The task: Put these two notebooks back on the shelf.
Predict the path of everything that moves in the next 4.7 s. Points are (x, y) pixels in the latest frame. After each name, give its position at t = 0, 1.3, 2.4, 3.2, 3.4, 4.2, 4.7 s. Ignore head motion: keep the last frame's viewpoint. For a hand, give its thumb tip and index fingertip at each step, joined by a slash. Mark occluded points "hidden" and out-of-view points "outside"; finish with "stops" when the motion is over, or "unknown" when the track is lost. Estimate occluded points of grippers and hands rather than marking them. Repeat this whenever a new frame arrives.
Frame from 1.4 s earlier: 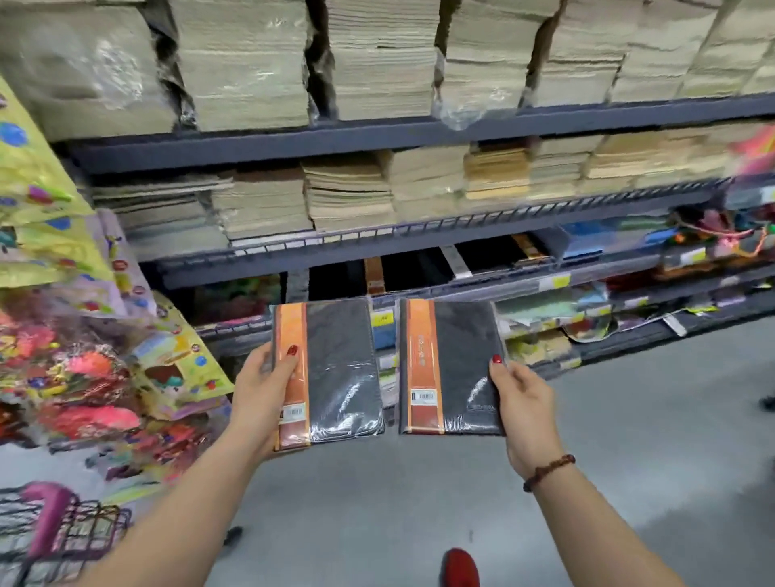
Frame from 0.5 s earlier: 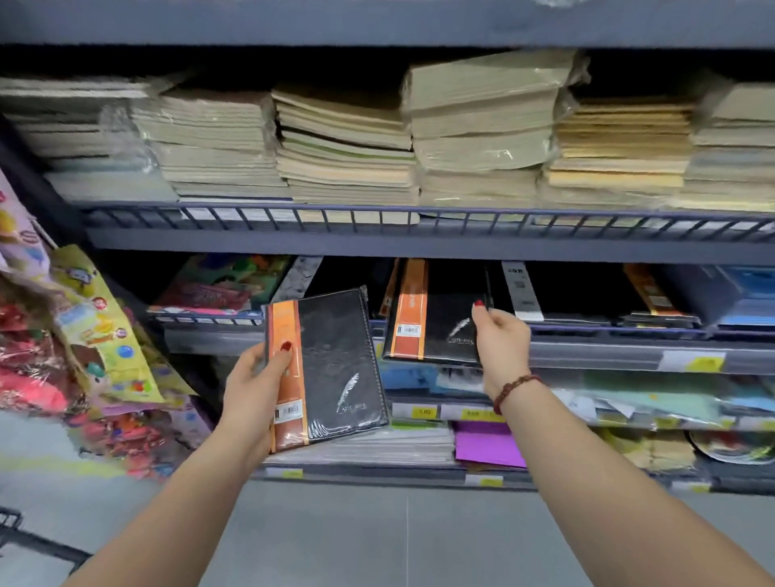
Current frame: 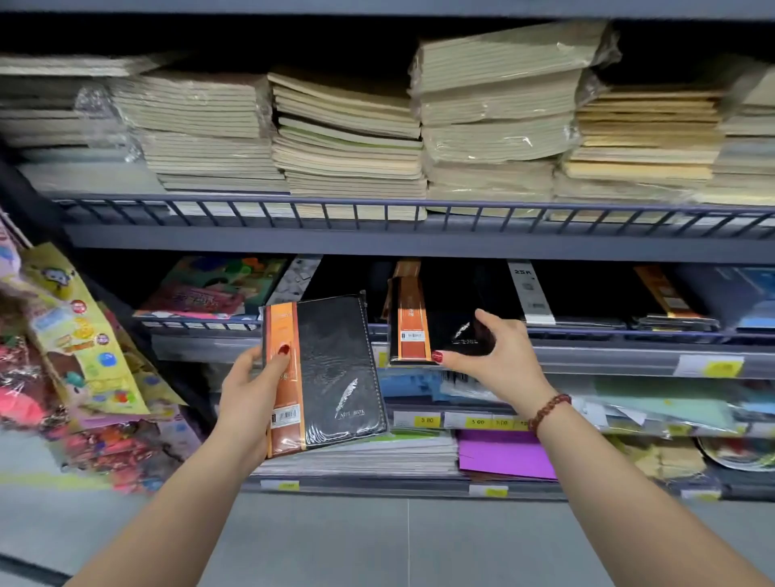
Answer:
black notebook with orange band: (441, 317) (436, 291) hidden hidden hidden hidden hidden
black notebook with orange band: (323, 375) (341, 369) (433, 301) (436, 285) (434, 282) (434, 282) hidden
left hand: (287, 347)/(286, 344) (302, 344)/(302, 341) (394, 343)/(387, 309) (394, 320)/(388, 299) (375, 336)/(370, 301) outside unknown
right hand: (435, 358)/(478, 307) (422, 339)/(445, 307) (449, 344)/(466, 308) (450, 322)/(461, 294) (463, 331)/(473, 294) outside unknown

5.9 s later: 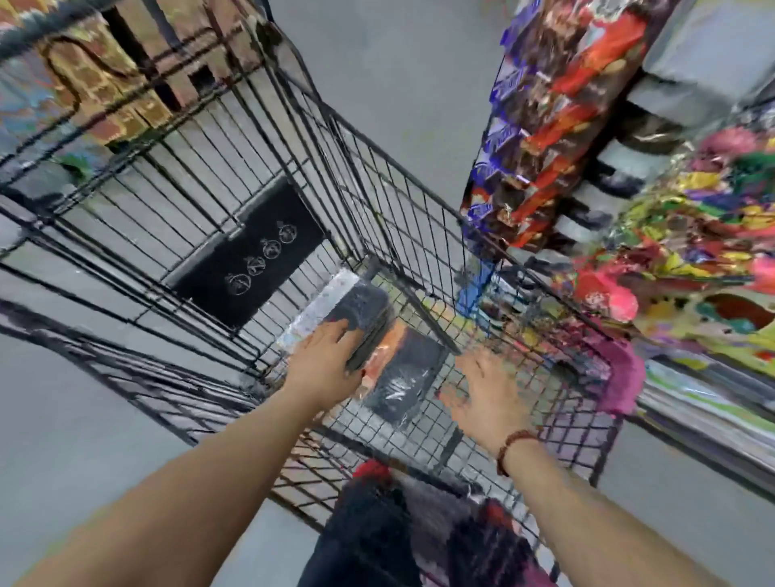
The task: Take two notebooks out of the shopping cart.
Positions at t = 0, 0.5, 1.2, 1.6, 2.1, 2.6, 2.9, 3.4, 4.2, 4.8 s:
black notebook with orange band: (402, 372) (398, 371) (421, 379) (384, 352) (332, 355) (333, 354) (336, 351) (383, 340) outside outside
black notebook with orange band: hidden hidden (383, 365) (390, 374) (398, 384) (406, 389) (413, 385) (505, 402) outside outside
left hand: (359, 369)/(360, 325) (353, 351)/(350, 317) (366, 344)/(365, 328) (363, 325)/(360, 333) (316, 329)/(312, 342) (318, 330)/(314, 344) (322, 324)/(318, 342) (361, 306)/(362, 287) outside outside
right hand: (441, 387)/(458, 352) (394, 384)/(431, 382) (432, 387)/(441, 381) (389, 358)/(396, 351) (393, 386)/(427, 400) (407, 396)/(428, 402) (428, 391)/(428, 391) (544, 425)/(555, 404) unknown

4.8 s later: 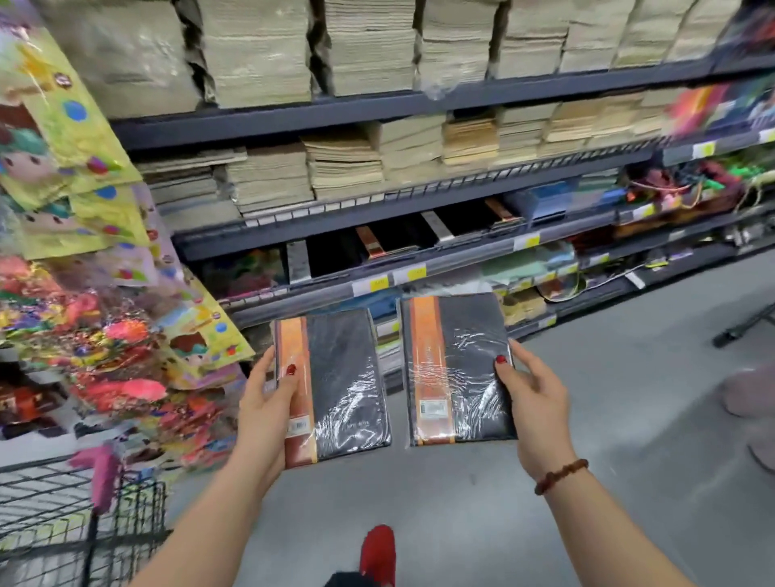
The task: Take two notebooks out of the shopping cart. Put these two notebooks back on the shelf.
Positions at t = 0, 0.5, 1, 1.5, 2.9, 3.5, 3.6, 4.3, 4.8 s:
black notebook with orange band: (332, 385) (345, 333) (349, 323) (343, 327) (353, 299) (388, 256) (389, 256) (376, 246) (376, 250)
black notebook with orange band: (459, 368) (446, 275) (418, 255) (413, 248) (398, 230) hidden hidden hidden hidden
left hand: (293, 373)/(278, 344) (327, 296)/(311, 281) (343, 294)/(327, 285) (335, 297)/(322, 284) (344, 270)/(332, 258) (387, 272)/(371, 253) (391, 268)/(375, 252) (375, 256)/(361, 244) (375, 258)/(357, 245)
right hand: (496, 363)/(504, 339) (471, 268)/(471, 257) (434, 250)/(435, 236) (421, 285)/(419, 244) (403, 269)/(396, 253) (415, 252)/(413, 236) (415, 255)/(417, 234) (402, 246)/(403, 224) (415, 249)/(411, 229)

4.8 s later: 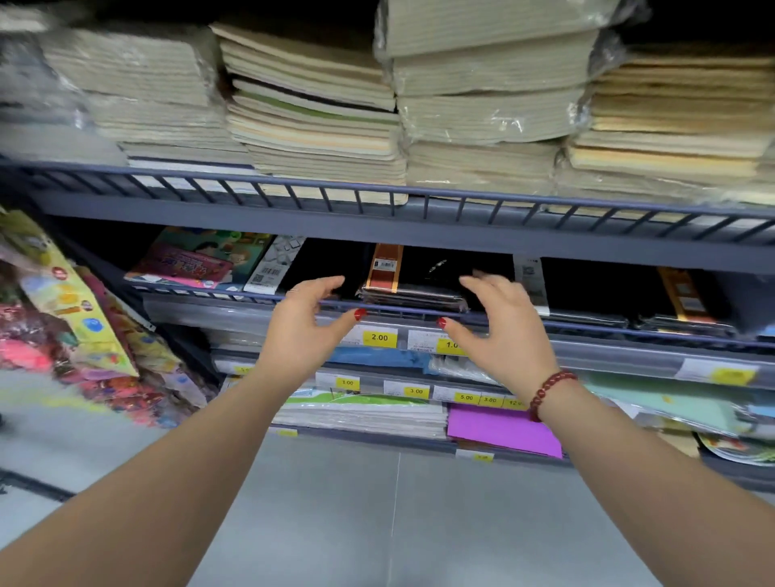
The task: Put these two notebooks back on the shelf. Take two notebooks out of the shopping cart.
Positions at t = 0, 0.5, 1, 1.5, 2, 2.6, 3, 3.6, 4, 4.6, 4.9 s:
left hand: (358, 307)/(343, 270) outside unknown
right hand: (443, 318)/(460, 275) (214, 432)/(229, 337) unknown

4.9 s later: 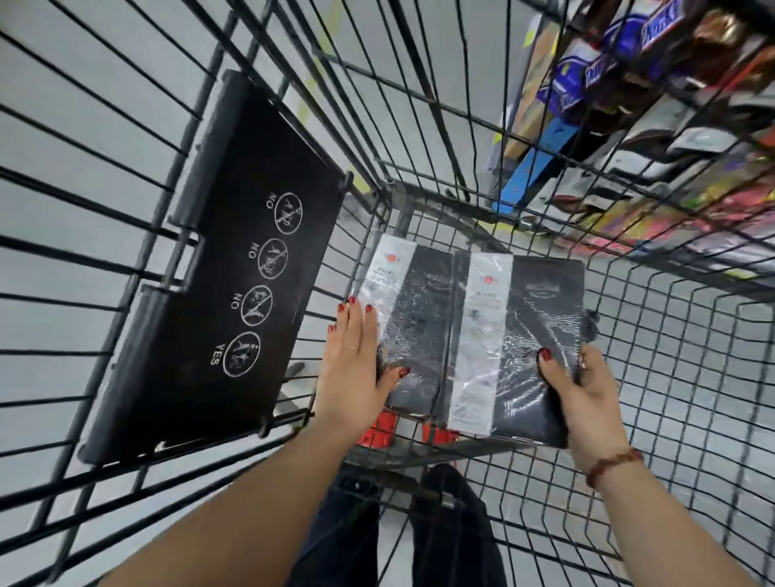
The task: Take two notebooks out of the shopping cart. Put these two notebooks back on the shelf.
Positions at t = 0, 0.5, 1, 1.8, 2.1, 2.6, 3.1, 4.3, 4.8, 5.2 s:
black diary with white band: (515, 347) (568, 358) (546, 372) (638, 416) outside hidden hidden hidden outside outside
black diary with white band: (406, 324) (406, 324) (458, 342) (578, 413) outside hidden hidden hidden outside outside
left hand: (400, 360)/(367, 301) (418, 369)/(376, 303) (423, 339)/(378, 311) (458, 335)/(444, 290) (498, 336)/(495, 265) unknown
right hand: (539, 358)/(550, 341) (600, 373)/(605, 352) (569, 383)/(579, 363) (666, 425)/(674, 406) outside unknown

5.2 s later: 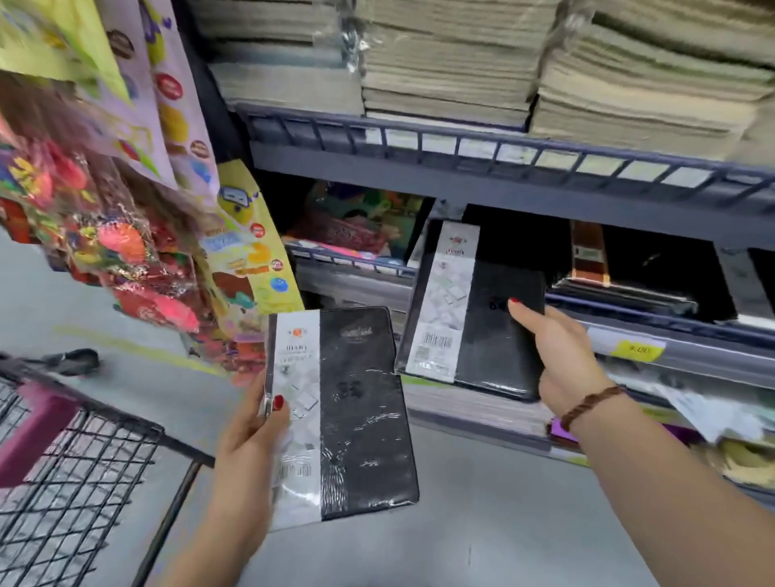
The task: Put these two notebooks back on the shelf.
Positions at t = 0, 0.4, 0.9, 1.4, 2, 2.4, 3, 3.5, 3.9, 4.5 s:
black diary with white band: (472, 309) (467, 309) (474, 262) (471, 242) (475, 239) (475, 239) hidden hidden hidden hidden
black diary with white band: (341, 414) (354, 435) (348, 430) (341, 433) (380, 401) (432, 331) (477, 248) (473, 240) stops
left hand: (288, 403)/(281, 368) (304, 422)/(294, 384) (295, 427)/(288, 390) (294, 438)/(292, 401) (326, 396)/(316, 358) (382, 328)/(378, 291) (433, 292)/(416, 240) (428, 269)/(415, 239) (414, 288)/(398, 245) outside
right hand: (505, 302)/(499, 301) (463, 399)/(505, 292) (480, 311)/(485, 281) (467, 273)/(470, 252) (436, 379)/(435, 346) (467, 371)/(484, 314) (470, 292)/(524, 239) (481, 275)/(513, 241) (481, 298)/(507, 251) (170, 384)/(188, 258)

